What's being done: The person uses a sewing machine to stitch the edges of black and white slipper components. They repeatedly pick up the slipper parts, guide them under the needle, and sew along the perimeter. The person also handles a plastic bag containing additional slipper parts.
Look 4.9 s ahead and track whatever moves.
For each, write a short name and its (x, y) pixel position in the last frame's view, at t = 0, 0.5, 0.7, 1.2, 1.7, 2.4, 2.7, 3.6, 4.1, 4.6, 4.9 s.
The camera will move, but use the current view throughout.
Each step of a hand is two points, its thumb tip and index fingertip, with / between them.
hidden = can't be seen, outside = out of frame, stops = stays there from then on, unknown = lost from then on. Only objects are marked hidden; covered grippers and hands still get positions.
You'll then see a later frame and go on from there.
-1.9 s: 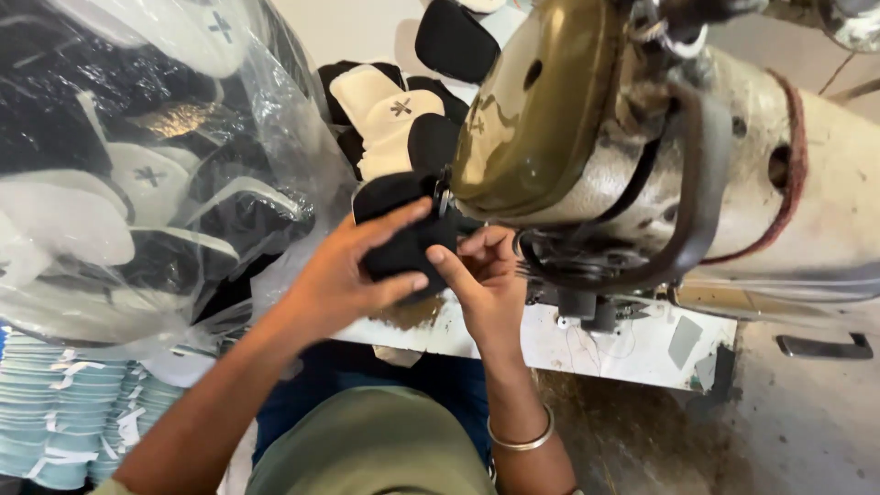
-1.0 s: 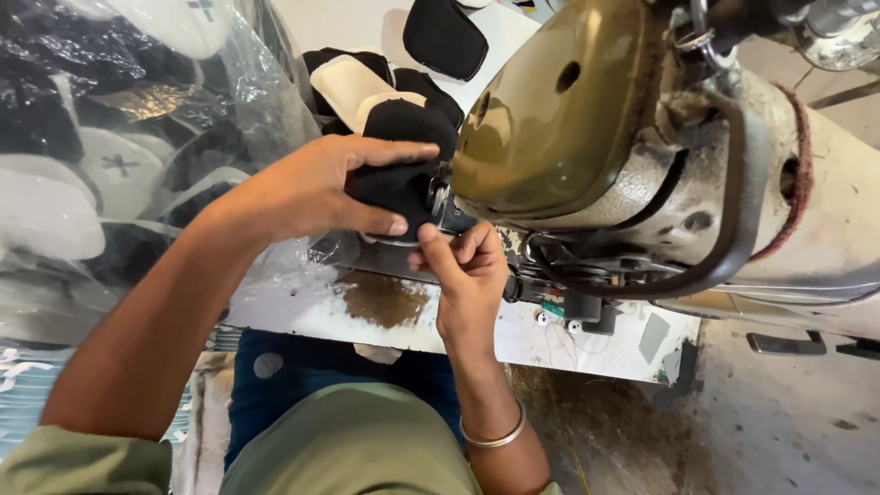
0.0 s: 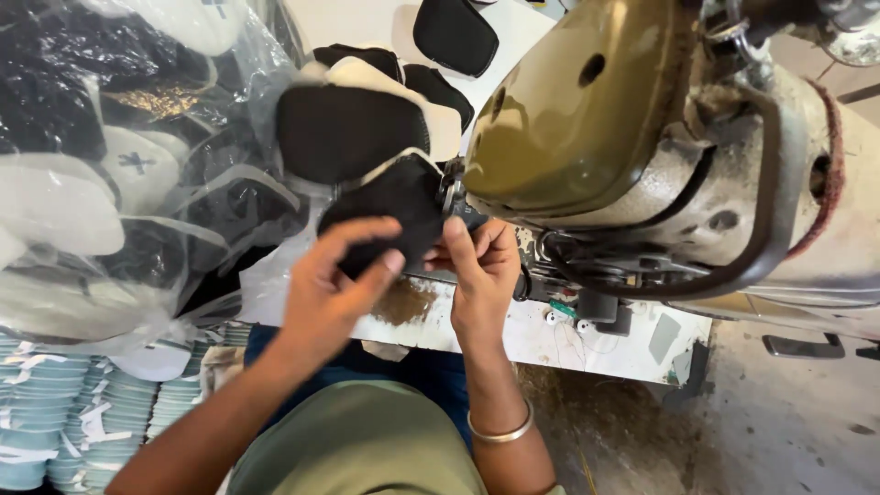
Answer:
black and white slipper piece: (385, 217) (397, 181) (403, 161) (428, 137) stops
black and white slipper piece: hidden hidden hidden hidden hidden (326, 308) (350, 325) (402, 236) (388, 212) (395, 158) (358, 159)
left hand: (392, 259)/(385, 225) (421, 242)/(419, 204) (418, 215)/(419, 174) (333, 312)/(336, 287) (253, 277)/(254, 252) (336, 330)/(348, 296) (360, 372)/(370, 317) (423, 293)/(416, 204) (389, 275)/(414, 188) (384, 228)/(429, 126) (398, 246)/(391, 141)
right hand: (455, 227)/(477, 248) (457, 244)/(480, 247) (757, 329)/(774, 356) (747, 356)/(767, 369) (365, 362)/(383, 321) (379, 360)/(373, 325) (395, 374)/(394, 339) (450, 225)/(486, 241) (430, 260)/(461, 264) (428, 229)/(461, 251) (441, 222)/(463, 248)

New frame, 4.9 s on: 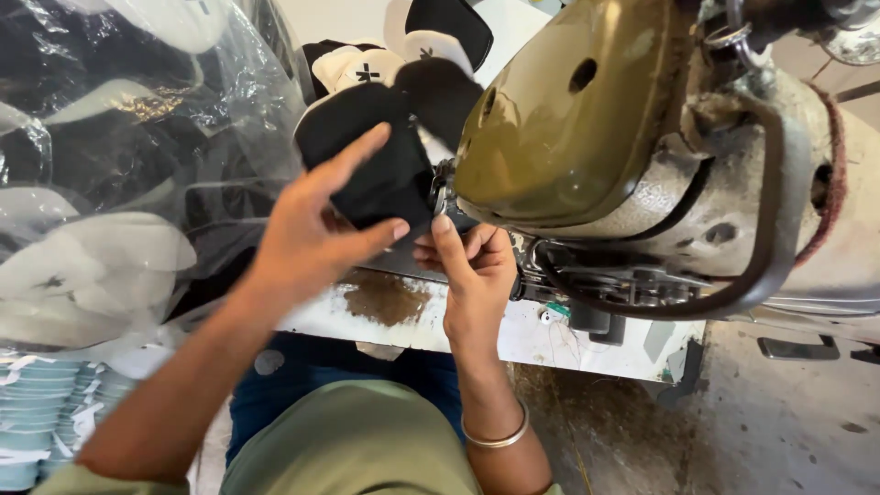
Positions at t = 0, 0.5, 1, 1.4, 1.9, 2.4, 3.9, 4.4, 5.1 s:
black and white slipper piece: (366, 162) (367, 190) (378, 224) (394, 207) (406, 153) (395, 154) stops
left hand: (405, 249)/(398, 145) (356, 220)/(340, 180) (391, 287)/(387, 255) (420, 276)/(416, 238) (421, 217)/(422, 167) (310, 297)/(307, 264) (335, 333)/(351, 297) (342, 337)/(348, 288) (368, 360)/(372, 314)
right hand: (446, 225)/(468, 250) (438, 230)/(474, 250) (439, 234)/(470, 252) (453, 230)/(481, 251) (742, 308)/(799, 347) (709, 325)/(734, 341) (388, 352)/(408, 326) (379, 357)/(390, 347) (404, 353)/(399, 363)

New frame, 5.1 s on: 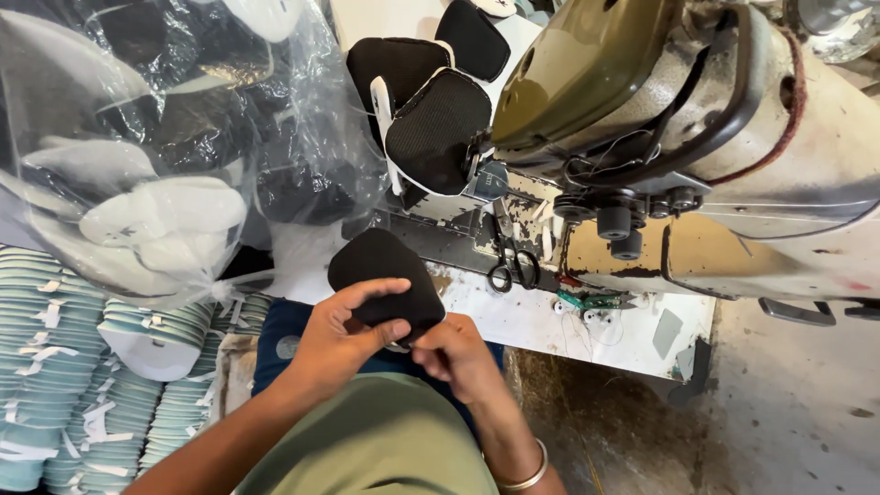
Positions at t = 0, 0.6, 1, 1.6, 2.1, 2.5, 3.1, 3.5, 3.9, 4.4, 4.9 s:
black and white slipper piece: (385, 286) (367, 284) (375, 284) (378, 291) (404, 310) (427, 269) (420, 207) (429, 189) (430, 166) (396, 184) (400, 220)
left hand: (401, 329)/(404, 289) (381, 321)/(382, 286) (382, 324)/(387, 286) (374, 334)/(388, 291) (420, 342)/(431, 304) (465, 295)/(456, 235) (448, 234)/(451, 170) (445, 218)/(462, 155) (449, 193)/(467, 132) (433, 218)/(418, 175) (418, 258)/(409, 225)
right hand: (428, 334)/(423, 342) (419, 327)/(421, 307) (428, 313)/(431, 300) (431, 328)/(431, 299) (445, 313)/(443, 296) (468, 249)/(472, 240) (462, 228)/(492, 231) (464, 224)/(487, 230) (466, 211)/(492, 232) (467, 214)/(495, 226) (472, 209)/(497, 227)

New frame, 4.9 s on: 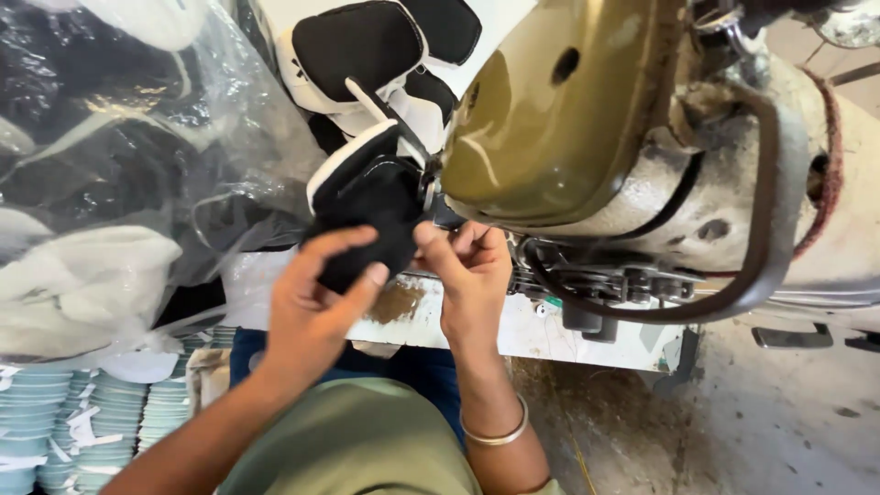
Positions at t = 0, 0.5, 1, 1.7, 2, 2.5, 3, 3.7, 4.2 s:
black and white slipper piece: (363, 227) (378, 195) (401, 150) (395, 128) stops
black and white slipper piece: hidden hidden hidden hidden hidden (294, 277) (322, 334) (328, 313) (329, 310)
left hand: (375, 281)/(366, 242) (400, 249)/(392, 206) (397, 215)/(389, 161) (309, 335)/(316, 313) (229, 257)/(217, 210) (296, 304)/(283, 274) (325, 341)/(326, 299) (330, 340)/(334, 286) (335, 347)/(340, 295)
right hand: (432, 228)/(463, 247) (432, 231)/(463, 247) (719, 322)/(740, 344) (443, 96)/(457, 69) (465, 93)/(498, 64) (388, 323)/(388, 302) (383, 347)/(364, 358) (365, 363)/(381, 355) (369, 360)/(379, 344)

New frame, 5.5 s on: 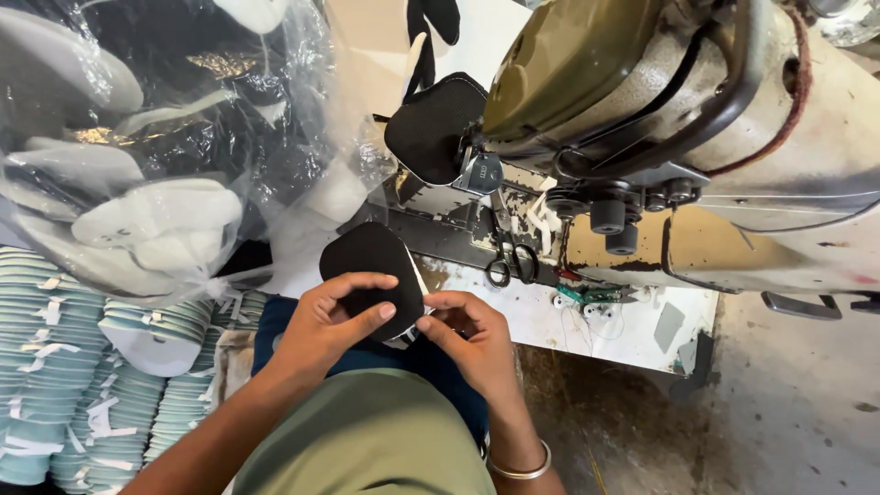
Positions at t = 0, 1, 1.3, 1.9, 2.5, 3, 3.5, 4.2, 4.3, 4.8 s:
black and white slipper piece: (373, 281) (427, 196) (427, 183) (433, 146) (397, 159) (405, 179) (417, 168) (450, 127) (429, 109) (429, 109)
clear plastic bag of slipper parts: (176, 146) (176, 146) (176, 146) (176, 146) (176, 146) (176, 146) (176, 146) (176, 146) (176, 146) (126, 116)
left hand: (387, 311)/(391, 285) (446, 226)/(455, 150) (436, 218)/(458, 147) (437, 181)/(474, 116) (418, 185)/(403, 140) (406, 212)/(400, 182) (437, 218)/(433, 186) (446, 208)/(445, 162) (403, 243)/(402, 202) (214, 259)/(209, 208)
right hand: (424, 326)/(427, 303) (472, 192)/(494, 201) (458, 215)/(484, 224) (466, 193)/(493, 215) (458, 195)/(492, 214) (479, 187)/(498, 218) (466, 199)/(493, 224) (728, 281)/(757, 298) (737, 277)/(761, 290) (263, 272)/(257, 237)

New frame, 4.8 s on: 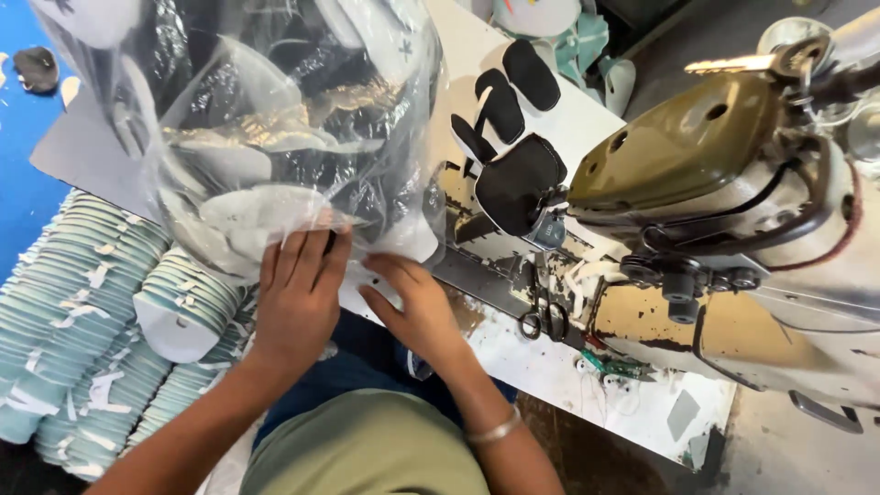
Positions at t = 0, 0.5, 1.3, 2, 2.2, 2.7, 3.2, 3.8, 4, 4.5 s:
black and white slipper piece: hidden hidden (410, 274) (448, 312) (452, 318) (457, 315) (458, 323) (500, 314) (505, 284) (507, 239)
clear plastic bag of slipper parts: (268, 135) (268, 89) (291, 150) stops
left hand: (331, 273)/(345, 232) (282, 243)/(260, 212) (390, 333)/(394, 307) (427, 323)/(417, 267) (436, 347)/(462, 320) (428, 355)/(460, 328) (454, 359)/(462, 334) (509, 365)/(531, 315) (526, 330)/(531, 271) (510, 282)/(531, 227)
right hand: (364, 293)/(369, 262) (287, 229)/(291, 149) (431, 303)/(438, 295) (473, 360)/(488, 341) (480, 359)/(495, 340) (468, 380)/(483, 362) (472, 381)/(488, 364) (539, 316)/(536, 305) (538, 277)/(545, 277) (527, 278)/(550, 282)

